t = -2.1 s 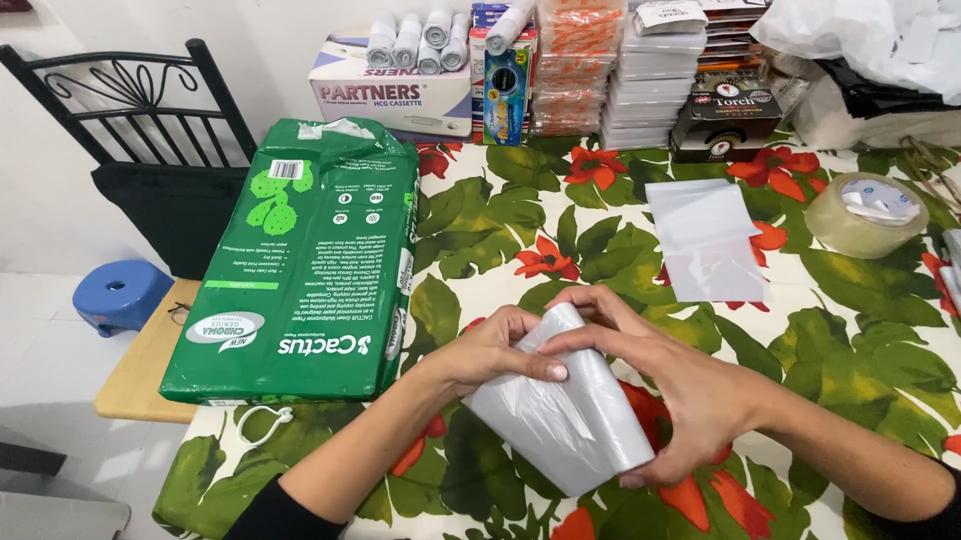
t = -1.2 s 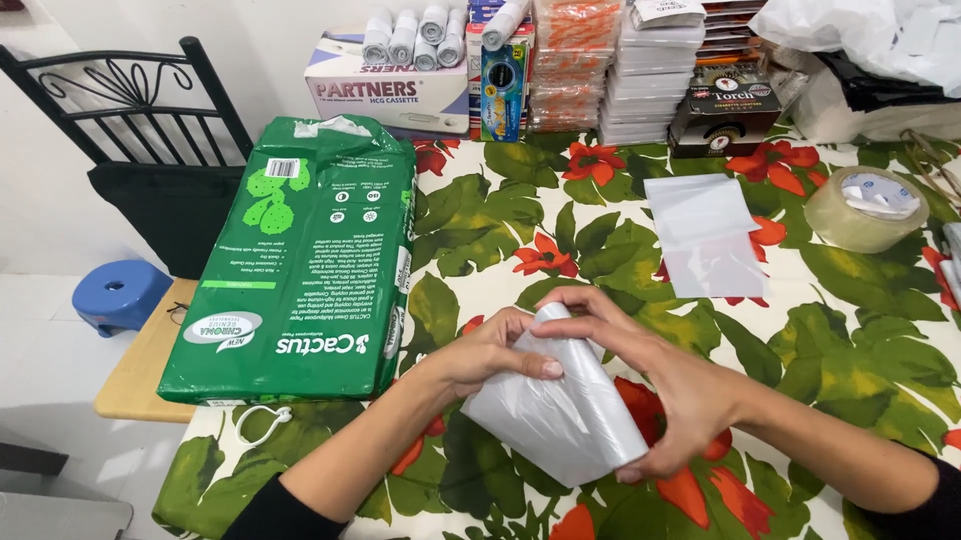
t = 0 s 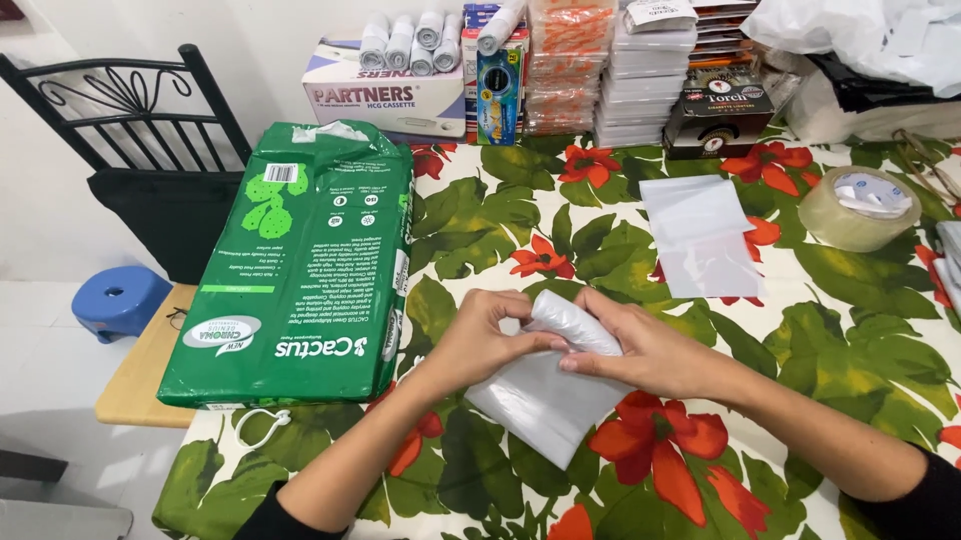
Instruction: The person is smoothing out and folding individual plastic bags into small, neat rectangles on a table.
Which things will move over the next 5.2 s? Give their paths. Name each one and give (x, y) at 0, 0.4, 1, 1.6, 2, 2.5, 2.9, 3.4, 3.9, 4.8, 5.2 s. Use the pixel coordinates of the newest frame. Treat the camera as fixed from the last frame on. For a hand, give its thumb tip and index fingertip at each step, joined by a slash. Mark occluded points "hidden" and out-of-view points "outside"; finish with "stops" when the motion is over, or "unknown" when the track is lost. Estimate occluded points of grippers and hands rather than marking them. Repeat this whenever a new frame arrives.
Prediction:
translucent white plastic bag roll: (553, 375) (582, 371) (589, 359) (573, 326) (586, 318) (603, 309) (592, 311) (584, 318) (593, 310) (598, 319) (589, 303)
left hand: (560, 346)/(546, 341) (524, 354)/(554, 267) (593, 359)/(553, 340) (568, 337)/(528, 313) (593, 340)/(560, 325) (582, 333)/(559, 310) (561, 325)/(526, 314) (543, 337)/(541, 323) (569, 336)/(549, 314) (571, 332)/(562, 305) (563, 327)/(545, 316)
right hand: (564, 364)/(576, 340) (607, 346)/(604, 331) (631, 345)/(631, 329) (670, 282)/(716, 294) (626, 329)/(611, 303) (656, 323)/(643, 309) (700, 279)/(709, 290) (616, 336)/(606, 311) (645, 320)/(641, 306) (614, 337)/(618, 322) (656, 309)/(665, 309)

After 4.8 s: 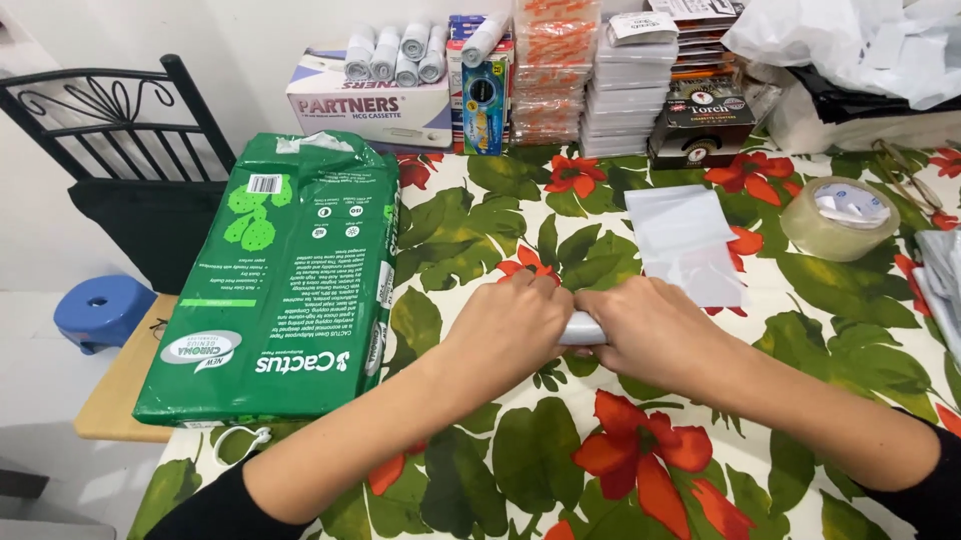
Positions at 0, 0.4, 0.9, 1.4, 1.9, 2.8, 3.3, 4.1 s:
translucent white plastic bag roll: (581, 328) (573, 312) (566, 293) (550, 300) (556, 298) (556, 318) stops
left hand: (554, 342)/(545, 315) (546, 337)/(529, 326) (557, 334)/(522, 300) (529, 217)/(507, 225) (507, 186)/(510, 183) (589, 295)/(608, 271) stops
right hand: (597, 346)/(600, 331) (638, 318)/(647, 318) (596, 300)/(583, 286) (564, 354)/(550, 343) (558, 365)/(551, 349) (574, 346)/(560, 350) (569, 352)/(570, 350) (559, 352)/(552, 344)

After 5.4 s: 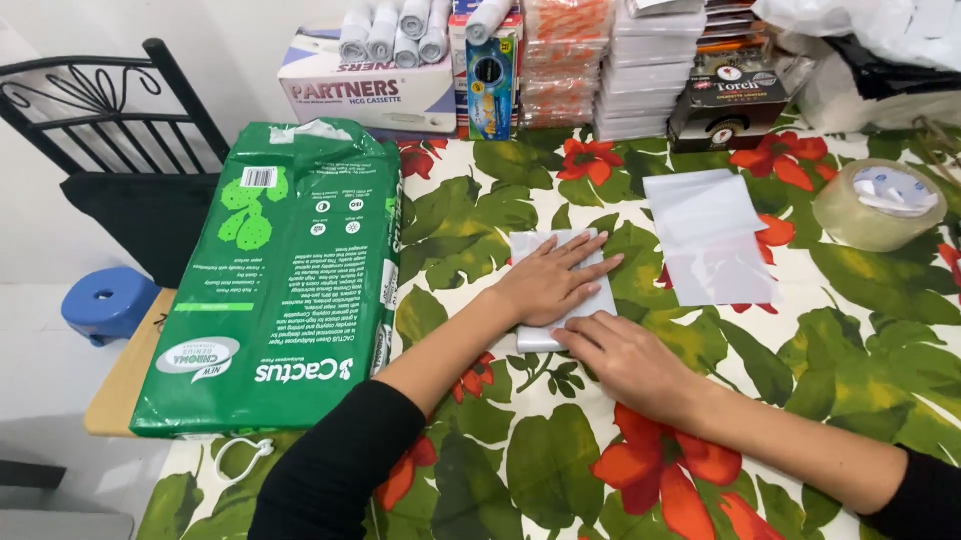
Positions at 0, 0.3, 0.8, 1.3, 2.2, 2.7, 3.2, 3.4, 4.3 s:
translucent white plastic bag roll: (562, 305) (561, 302) (558, 294) (552, 295) (556, 290) (550, 289) (555, 282) (559, 272) (616, 350)
left hand: (597, 287)/(621, 262) (595, 270)/(613, 237) (585, 245)/(597, 213) (585, 245)/(595, 214) (586, 247)/(595, 217) (584, 242)/(596, 215) (583, 244)/(596, 215) (576, 242)/(588, 198) (608, 300)/(598, 312)
right hand: (573, 350)/(562, 338) (573, 338)/(560, 332) (572, 322)/(562, 313) (566, 314)/(565, 312) (570, 310)/(563, 304) (565, 297)/(566, 294) (572, 313)/(574, 302) (576, 295)/(571, 282) (699, 369)/(634, 240)

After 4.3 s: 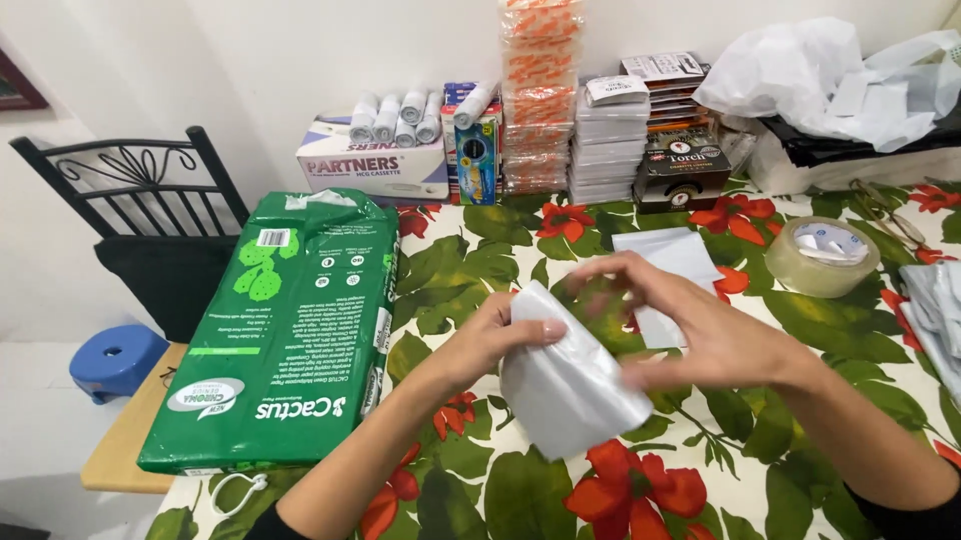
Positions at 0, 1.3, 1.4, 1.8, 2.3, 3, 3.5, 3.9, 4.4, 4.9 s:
translucent white plastic bag roll: (568, 375) (575, 412) (570, 412) (554, 360) (553, 318) (572, 396) (548, 373) (551, 363) (536, 305) (518, 333)
left hand: (557, 331)/(553, 344) (568, 380)/(573, 376) (565, 378)/(572, 376) (562, 327)/(565, 335) (528, 343)/(520, 332) (565, 349)/(527, 361) (554, 410)/(518, 372) (536, 381)/(530, 366) (509, 329)/(500, 331) (508, 343)/(501, 338)
right hand: (614, 378)/(569, 279) (647, 476)/(544, 343) (638, 476)/(543, 342) (574, 321)/(542, 262) (570, 302)/(562, 324) (565, 365)/(579, 377) (578, 370)/(568, 363) (576, 354)/(572, 356) (626, 277)/(621, 278) (538, 339)/(541, 306)

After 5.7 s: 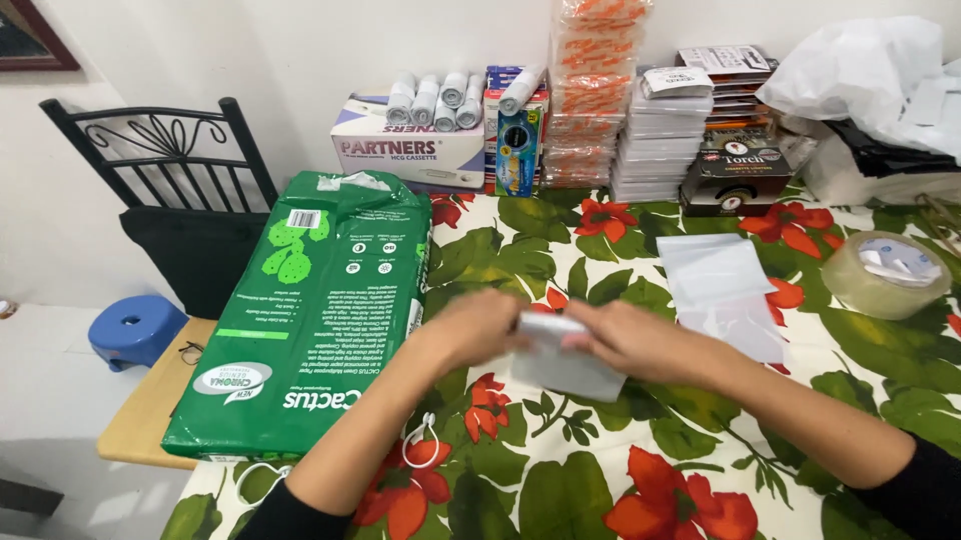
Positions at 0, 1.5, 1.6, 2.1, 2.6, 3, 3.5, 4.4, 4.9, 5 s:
translucent white plastic bag roll: (562, 348) (576, 325) (577, 325) (579, 329) (577, 328) (580, 324) (584, 321) (609, 354) stops
left hand: (533, 341)/(521, 339) (560, 331)/(566, 323) (559, 326)/(568, 318) (551, 334)/(570, 338) (553, 337)/(567, 323) (560, 346)/(575, 321) (579, 324)/(574, 287) (604, 332)/(601, 331) (603, 333)/(585, 342) (604, 334)/(588, 343)
right hand: (570, 342)/(561, 328) (597, 332)/(586, 331) (600, 328)/(587, 328) (595, 349)/(594, 339) (599, 334)/(593, 328) (600, 320)/(602, 313) (606, 341)/(592, 313) (611, 428)/(586, 297) (616, 427)/(600, 291) (619, 427)/(600, 291)

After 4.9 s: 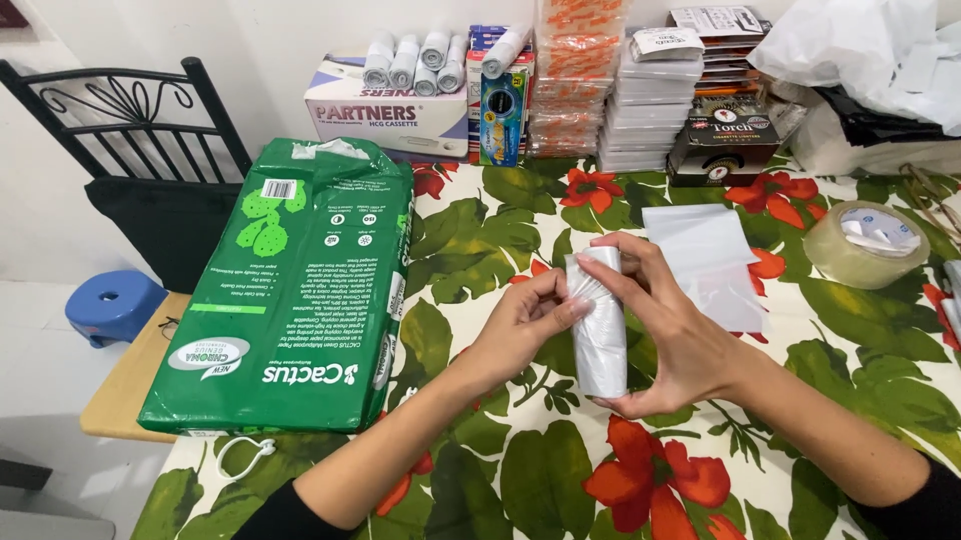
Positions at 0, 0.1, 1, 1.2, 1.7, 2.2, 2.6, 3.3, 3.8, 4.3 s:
translucent white plastic bag roll: (598, 326) (599, 326) (588, 308) (584, 301) (595, 298) (589, 334) (597, 330) (586, 360) (587, 347) (599, 332)
left hand: (586, 306)/(567, 315) (586, 306)/(570, 315) (575, 295)/(554, 304) (581, 297)/(561, 307) (573, 297)/(566, 277) (595, 356)/(566, 330) (586, 347)/(557, 327) (561, 346)/(559, 336) (543, 348)/(544, 320) (579, 358)/(553, 360)
right hand: (597, 399)/(583, 263) (600, 399)/(583, 263) (602, 384)/(598, 232) (597, 305)/(576, 286) (601, 306)/(585, 297) (599, 351)/(600, 340) (607, 341)/(620, 322) (602, 368)/(601, 364) (618, 362)/(633, 367) (664, 278)/(714, 291)

